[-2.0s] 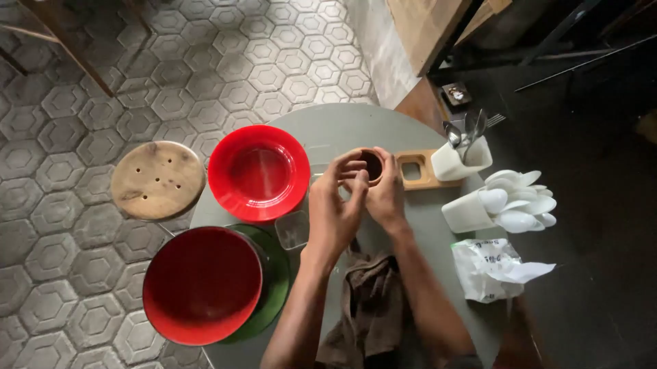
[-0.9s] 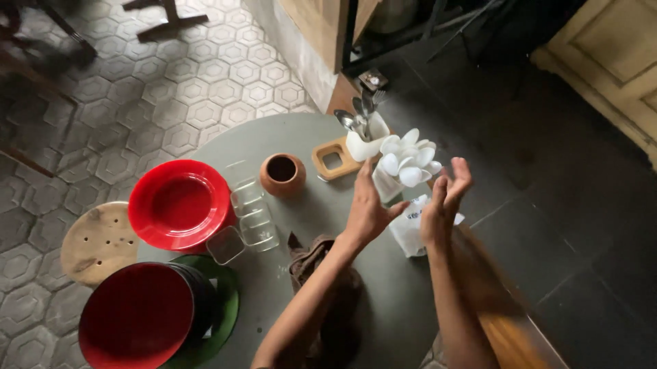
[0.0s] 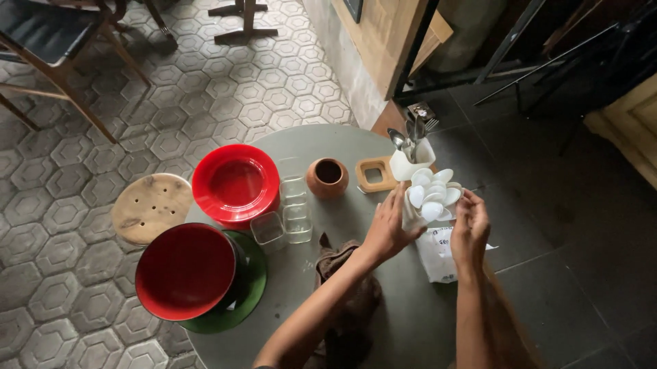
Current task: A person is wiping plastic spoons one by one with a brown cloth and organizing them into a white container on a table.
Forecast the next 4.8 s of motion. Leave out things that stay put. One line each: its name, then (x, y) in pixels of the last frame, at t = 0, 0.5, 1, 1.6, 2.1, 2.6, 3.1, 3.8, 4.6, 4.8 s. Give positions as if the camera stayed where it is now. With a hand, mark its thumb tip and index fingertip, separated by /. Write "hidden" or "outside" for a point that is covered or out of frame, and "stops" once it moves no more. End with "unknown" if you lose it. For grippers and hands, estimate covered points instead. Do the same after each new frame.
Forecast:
brown cloth: (347, 299) (343, 315) (356, 307) (351, 311) (367, 309) (367, 308) (365, 308) (352, 314) (354, 293) (351, 293)
white plastic spoon: hidden (449, 196) (483, 182) (474, 187) (466, 192) (529, 195) (475, 185) (523, 200) (341, 235) (338, 237)
left hand: (425, 230)/(405, 180) (356, 270)/(348, 262) (392, 266)/(395, 244) (381, 262)/(386, 246) (383, 265)/(392, 250) (384, 266)/(392, 251) (381, 266)/(390, 251) (376, 264)/(382, 250) (341, 244)/(337, 261) (338, 246)/(338, 260)
right hand: (461, 197)/(462, 189) (460, 197)/(456, 189) (499, 177)/(502, 169) (489, 184)/(485, 172) (476, 190)/(465, 184) (553, 190)/(558, 178) (491, 176)/(487, 168) (555, 200)/(549, 179) (372, 258)/(367, 255) (369, 259)/(373, 237)

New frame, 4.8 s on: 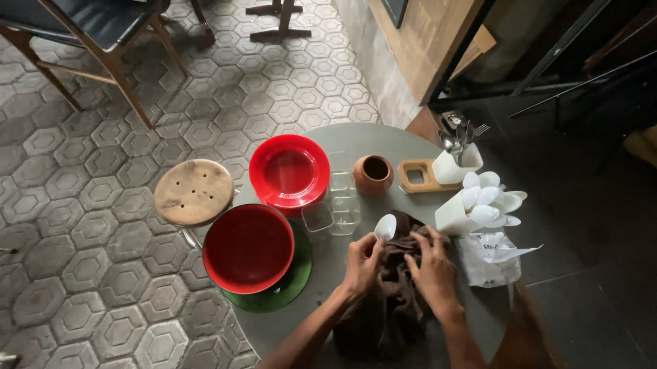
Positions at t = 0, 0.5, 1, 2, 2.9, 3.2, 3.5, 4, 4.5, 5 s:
brown cloth: (390, 287) (397, 294) (384, 274) (390, 275) (395, 280) (390, 284) (402, 277) (396, 279) stops
white plastic spoon: (384, 231) (373, 229) hidden hidden (391, 235) (394, 236) (396, 236) (397, 241) (400, 241) hidden
left hand: (384, 239)/(382, 253) (373, 237)/(376, 251) (376, 242)/(379, 243) (388, 254)/(388, 262) (383, 249)/(385, 266) (388, 254)/(390, 266) (390, 248)/(392, 273) (391, 254)/(389, 270) (393, 254)/(390, 272) (386, 241)/(384, 274)
right hand: (407, 256)/(412, 235) (438, 262)/(429, 250) (383, 236)/(389, 218) (394, 234)/(396, 229) (401, 233)/(400, 237) (408, 233)/(402, 233) (416, 225)/(410, 225) (407, 234)/(403, 229) (413, 247)/(407, 244) (412, 249)/(406, 247)

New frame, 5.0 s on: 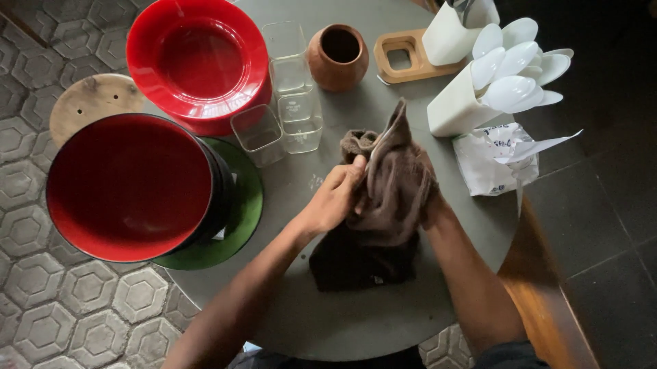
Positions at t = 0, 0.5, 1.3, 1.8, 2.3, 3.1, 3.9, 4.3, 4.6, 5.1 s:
brown cloth: (382, 205) (381, 199) (391, 203) (380, 204) (373, 204) (372, 224) (363, 240) (370, 232) (369, 234) (363, 251)
white plastic spoon: hidden hidden (379, 149) (370, 147) (375, 127) (363, 154) (310, 136) (354, 140) (356, 147) (326, 141)
left hand: (365, 159)/(366, 203) (374, 187)/(359, 199) (363, 169)/(361, 190) (358, 171)/(352, 190) (348, 158)/(355, 143) (373, 169)/(376, 149) (308, 136)/(329, 114) (365, 159)/(374, 143) (374, 172)/(373, 151) (336, 158)/(351, 130)
right hand: (400, 164)/(392, 162) (409, 185)/(402, 185) (401, 152)/(394, 152) (384, 147)/(401, 129) (395, 151)/(405, 136) (373, 155)/(364, 153) (376, 173)/(366, 176) (360, 172)/(349, 177) (356, 173)/(345, 181) (346, 196)/(336, 209)

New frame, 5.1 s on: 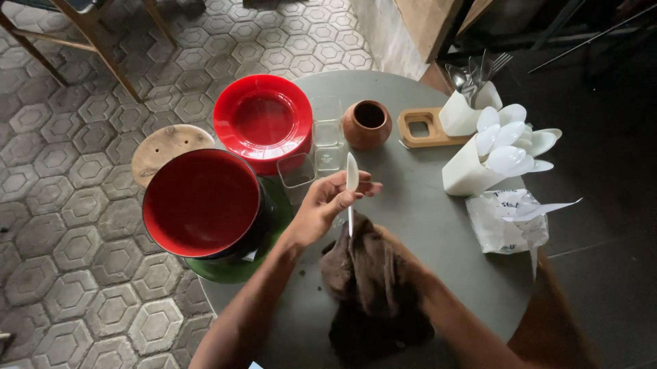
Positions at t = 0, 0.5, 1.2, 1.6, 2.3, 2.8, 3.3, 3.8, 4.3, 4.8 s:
brown cloth: (375, 285) (376, 281) (386, 283) (389, 312) (384, 280) (389, 259) (376, 280) (382, 264) (383, 242) (380, 258)
white plastic spoon: (351, 182) (360, 187) (376, 189) (373, 223) (339, 148) (350, 152) (344, 154) stops
white plastic spoon: hidden hidden hidden hidden hidden hidden hidden (431, 177) (379, 188) (374, 191)
left hand: (357, 194)/(372, 176) (369, 206)/(378, 179) (379, 207)/(387, 204) (371, 238)/(386, 246) (338, 151)/(341, 139) (375, 167)/(363, 131) (498, 165)/(512, 136) (447, 188)/(441, 143) (363, 214)/(378, 171) (368, 211)/(373, 179)
right hand: (364, 234)/(354, 243) (353, 234)/(343, 247) (369, 241)/(366, 240) (370, 244)/(366, 242) (384, 257)/(379, 253) (420, 258)/(415, 253) (452, 247)/(446, 243) (428, 229)/(419, 226) (406, 214)/(395, 214) (378, 181)/(364, 187)

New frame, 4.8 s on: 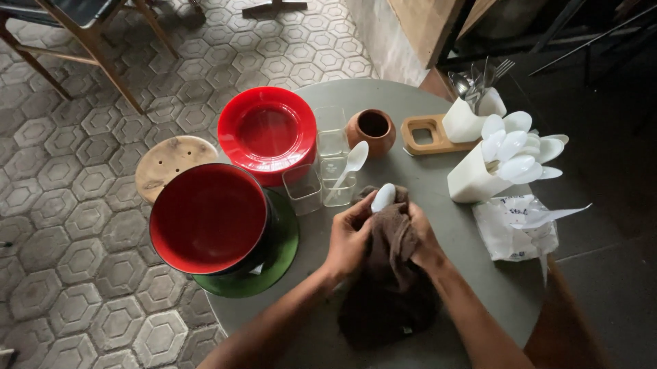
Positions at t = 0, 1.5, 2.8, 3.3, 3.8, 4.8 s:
white plastic spoon: (383, 199) (392, 205) (394, 223) (394, 217) (387, 205) (395, 209)
left hand: (378, 219)/(382, 187) (383, 216)/(392, 207) (389, 233)/(397, 222) (384, 235)/(386, 225) (383, 223)/(378, 214) (381, 227)/(375, 191)
right hand: (387, 188)/(372, 194) (412, 196)/(406, 205) (416, 206)/(424, 203) (430, 207)/(421, 200) (406, 197)/(402, 192) (393, 197)/(386, 202)

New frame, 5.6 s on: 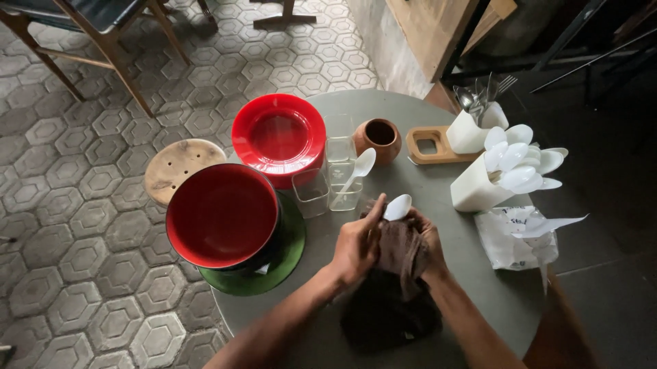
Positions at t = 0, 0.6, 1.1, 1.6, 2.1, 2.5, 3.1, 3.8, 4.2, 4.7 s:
brown cloth: (395, 272) (394, 269) (389, 273) (393, 273) (386, 287) (393, 284) (400, 265) (394, 284) (397, 278) (406, 282)
white plastic spoon: (396, 208) (386, 205) (382, 205) (398, 202) (404, 209) (407, 212) (398, 212) (405, 209) (395, 208) (404, 223)
left hand: (378, 229)/(379, 197) (388, 223)/(387, 214) (385, 220)/(383, 225) (382, 222)/(385, 211) (388, 231)/(389, 221) (391, 232)/(392, 228) (382, 230)/(384, 224) (389, 236)/(387, 220) (386, 232)/(382, 221) (399, 257)/(396, 235)
right hand: (394, 220)/(388, 215) (409, 216)/(411, 195) (393, 221)/(386, 197) (405, 208)/(402, 200) (390, 218)/(393, 224) (396, 223)/(397, 233) (422, 201)/(407, 193) (397, 213)/(402, 233) (409, 214)/(405, 189) (418, 195)/(403, 215)

